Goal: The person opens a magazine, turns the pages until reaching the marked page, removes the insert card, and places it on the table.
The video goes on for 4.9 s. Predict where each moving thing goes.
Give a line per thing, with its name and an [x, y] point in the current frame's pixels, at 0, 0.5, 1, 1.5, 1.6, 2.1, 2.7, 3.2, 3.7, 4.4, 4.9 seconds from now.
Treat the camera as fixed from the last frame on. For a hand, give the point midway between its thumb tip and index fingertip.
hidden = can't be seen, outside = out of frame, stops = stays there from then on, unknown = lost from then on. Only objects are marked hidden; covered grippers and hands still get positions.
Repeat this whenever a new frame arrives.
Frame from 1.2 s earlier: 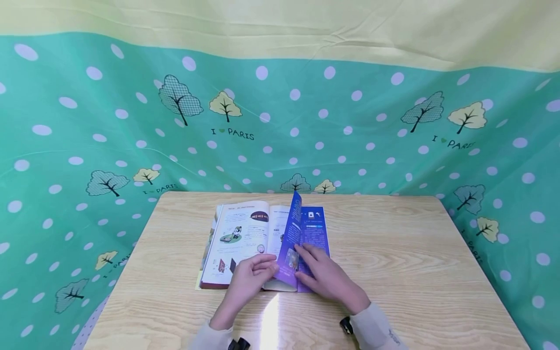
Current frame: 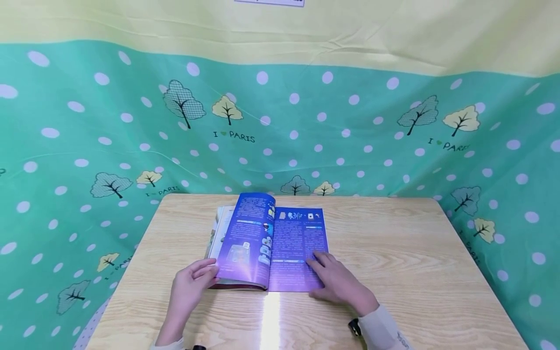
left hand: [212, 268] [205, 270] [203, 271] [200, 266] [202, 265] [214, 263] [257, 261] [260, 262] [228, 261] [200, 271] [197, 273]
right hand: [304, 279] [307, 272] [316, 257] [320, 262] [320, 265] [310, 258] [290, 253] [291, 254] [302, 267] [305, 277] [311, 271]

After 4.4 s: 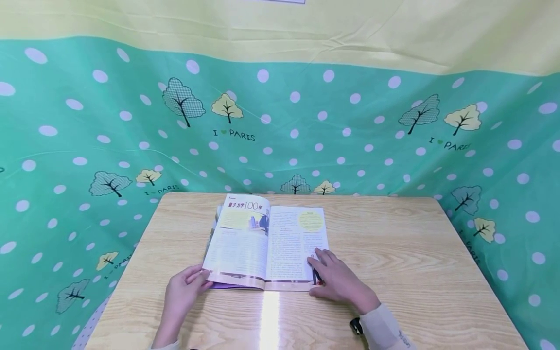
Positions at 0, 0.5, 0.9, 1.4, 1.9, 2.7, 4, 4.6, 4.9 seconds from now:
left hand: [200, 271] [197, 273] [196, 265] [215, 260] [248, 257] [261, 266] [200, 269] [193, 270] [192, 268]
right hand: [305, 277] [311, 271] [323, 255] [316, 254] [296, 254] [288, 257] [304, 277] [311, 276] [318, 271]

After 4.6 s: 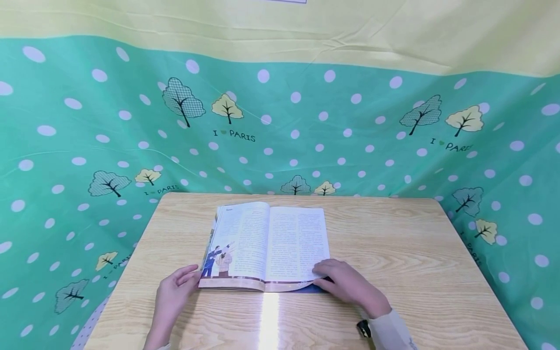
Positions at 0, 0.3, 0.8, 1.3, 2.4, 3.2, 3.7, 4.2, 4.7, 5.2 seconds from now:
left hand: [193, 271] [191, 269] [203, 264] [230, 258] [251, 263] [201, 272] [193, 277] [188, 271] [219, 263] [252, 260]
right hand: [311, 278] [318, 273] [317, 274] [296, 262] [296, 266] [308, 278] [313, 276] [324, 262] [318, 258] [295, 259]

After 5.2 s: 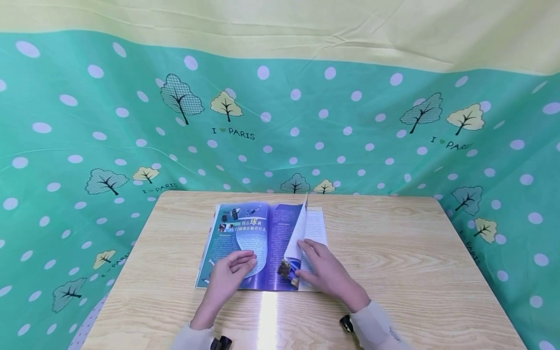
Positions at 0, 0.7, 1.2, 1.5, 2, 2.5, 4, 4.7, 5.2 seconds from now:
left hand: [251, 259] [263, 269] [229, 267] [207, 270] [191, 273] [200, 269] [270, 266] [274, 271] [254, 267]
right hand: [294, 258] [287, 262] [300, 277] [302, 277] [309, 275] [318, 256] [293, 260] [290, 261] [296, 262]

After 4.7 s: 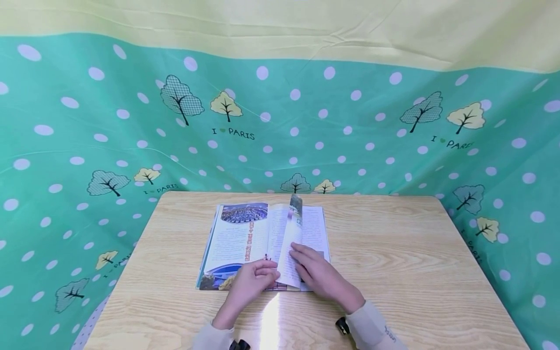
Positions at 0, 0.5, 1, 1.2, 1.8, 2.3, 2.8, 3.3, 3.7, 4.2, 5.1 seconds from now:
left hand: [274, 271] [254, 267] [206, 271] [195, 274] [191, 277] [192, 275] [224, 263] [264, 266] [257, 265] [227, 267] [190, 274]
right hand: [290, 261] [296, 262] [303, 278] [303, 277] [314, 266] [321, 256] [298, 252] [288, 255] [294, 253] [305, 273] [308, 280]

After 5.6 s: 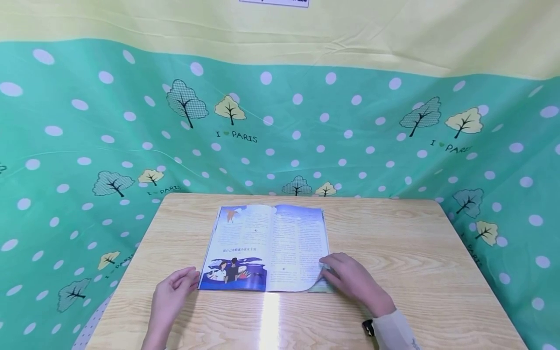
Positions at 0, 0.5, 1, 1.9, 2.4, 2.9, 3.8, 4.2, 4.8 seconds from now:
left hand: [188, 272] [205, 268] [243, 262] [264, 267] [231, 266] [200, 273] [195, 275] stops
right hand: [318, 269] [317, 261] [309, 252] [291, 257] [298, 269] [299, 277] [305, 281] [311, 274] [318, 272]

